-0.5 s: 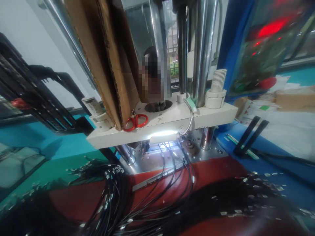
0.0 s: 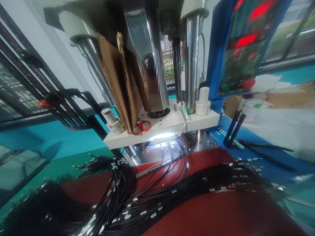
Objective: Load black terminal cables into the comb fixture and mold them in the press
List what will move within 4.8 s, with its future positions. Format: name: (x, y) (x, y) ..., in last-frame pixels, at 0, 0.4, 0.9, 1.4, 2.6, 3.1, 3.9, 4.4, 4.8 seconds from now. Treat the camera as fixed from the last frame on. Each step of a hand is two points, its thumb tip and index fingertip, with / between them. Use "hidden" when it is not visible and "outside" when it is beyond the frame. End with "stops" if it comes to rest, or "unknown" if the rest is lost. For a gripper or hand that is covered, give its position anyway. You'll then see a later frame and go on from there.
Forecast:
black cables set in a comb fixture: (173, 159) (173, 159) (170, 163) (161, 164) (166, 157) stops

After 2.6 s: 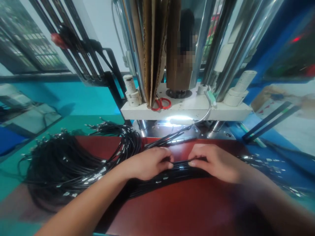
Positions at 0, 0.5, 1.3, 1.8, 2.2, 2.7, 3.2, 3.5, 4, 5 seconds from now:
left hand: (173, 164)/(172, 166) (173, 177)/(169, 171) (172, 168)/(169, 169) (173, 166)/(170, 168) (172, 165)/(172, 165) (173, 183)/(168, 171) (171, 175)/(167, 174) (170, 176)/(166, 176) (167, 173)/(166, 170) (168, 170)/(165, 170)
right hand: (191, 162)/(191, 165) (192, 169)/(193, 169) (189, 165)/(187, 165) (189, 164)/(188, 163) (188, 161)/(190, 164) (190, 166)/(191, 167) (193, 171)/(194, 172) (191, 172)/(191, 173) (190, 173)/(182, 161) (219, 171)/(205, 148)

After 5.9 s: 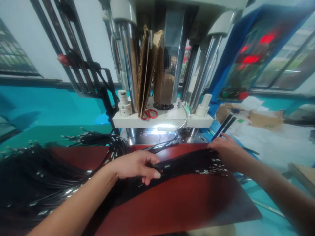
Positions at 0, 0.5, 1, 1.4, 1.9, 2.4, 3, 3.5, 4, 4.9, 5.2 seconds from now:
bunch of black terminal cables: (177, 162) (207, 164) (184, 182) (185, 173) (184, 170) (185, 171) (188, 173) (187, 171) (187, 172) (193, 172) (195, 171)
left hand: (163, 176)/(159, 176) (212, 192)/(199, 167) (187, 195)/(192, 182) (194, 179)/(190, 173) (198, 180)/(188, 174) (198, 180)/(187, 177) (200, 181)/(189, 178) (189, 170)/(189, 168) (192, 175)/(183, 175) (188, 167)/(185, 173) (193, 161)/(191, 165)
right hand: (219, 148)/(210, 149) (226, 152)/(248, 155) unknown

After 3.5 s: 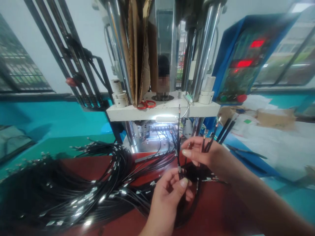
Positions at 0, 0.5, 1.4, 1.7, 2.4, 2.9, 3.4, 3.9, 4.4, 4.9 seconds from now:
bunch of black terminal cables: (184, 180) (184, 181) (190, 181) (191, 181) (190, 182) (186, 188) (189, 191) (190, 194) (194, 196) (191, 193)
left hand: (187, 179)/(187, 177) (190, 184)/(181, 184) (185, 176)/(183, 182) (189, 170)/(189, 174) (182, 165)/(180, 169) (191, 187)/(187, 180) (190, 185)/(188, 186) (188, 194)/(186, 205) (207, 189)/(210, 190) (195, 177)/(204, 182)
right hand: (183, 152)/(184, 150) (181, 157)/(179, 154) (189, 141)/(190, 144) (182, 152)/(184, 152) (188, 144)/(185, 141) (186, 153)/(187, 160) (186, 160)/(183, 153) (187, 154)/(186, 154) (182, 161)/(181, 161) (190, 154)/(187, 159)

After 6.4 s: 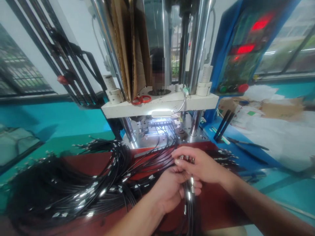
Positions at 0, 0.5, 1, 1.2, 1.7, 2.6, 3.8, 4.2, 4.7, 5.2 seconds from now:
metal comb fixture bar: (150, 152) (153, 151) (192, 153) (196, 156) (198, 160) (200, 159) (203, 159) (206, 166) (207, 166) (206, 168)
bunch of black terminal cables: (189, 190) (190, 198) (190, 198) (192, 198) (191, 197) (192, 198) (191, 198) (190, 197) (194, 195) (195, 197)
left hand: (193, 172)/(195, 174) (195, 187)/(192, 183) (197, 189)/(195, 184) (198, 189)/(197, 184) (201, 187)/(201, 185) (202, 186)/(201, 186) (200, 185)/(199, 184) (203, 186)/(199, 182) (212, 186)/(206, 186) (214, 189)/(212, 191)
right hand: (178, 162)/(173, 160) (170, 149)/(170, 147) (197, 159)/(191, 158) (204, 169)/(198, 170) (200, 178)/(198, 170) (201, 176)/(199, 170) (203, 176)/(201, 173) (217, 168)/(205, 169) (217, 169)/(206, 164) (215, 172)/(206, 165)

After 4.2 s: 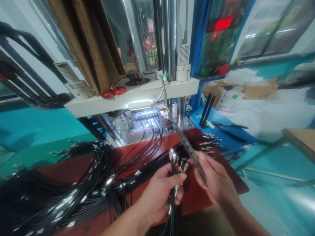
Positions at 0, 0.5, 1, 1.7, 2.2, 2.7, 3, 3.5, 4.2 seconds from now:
metal comb fixture bar: (190, 153) (190, 153) (190, 155) (188, 153) (192, 156) (188, 157) (185, 158) (181, 154) (190, 157)
bunch of black terminal cables: (174, 186) (178, 184) (179, 185) (177, 185) (174, 181) (180, 185) (181, 186) (180, 187) (172, 185)
left hand: (186, 174)/(183, 170) (195, 172)/(190, 173) (197, 174)/(196, 177) (195, 169)/(192, 172) (178, 162)/(182, 163) (195, 173)/(193, 175) (195, 175)/(195, 177) (193, 173)/(190, 175) (180, 165)/(177, 171)
right hand: (199, 154)/(189, 157) (199, 155)/(191, 152) (197, 158)/(190, 152) (197, 158)/(191, 154) (202, 158)/(194, 155) (196, 160)/(188, 157) (195, 160)/(187, 157) (193, 162)/(186, 157) (198, 159)/(189, 156)

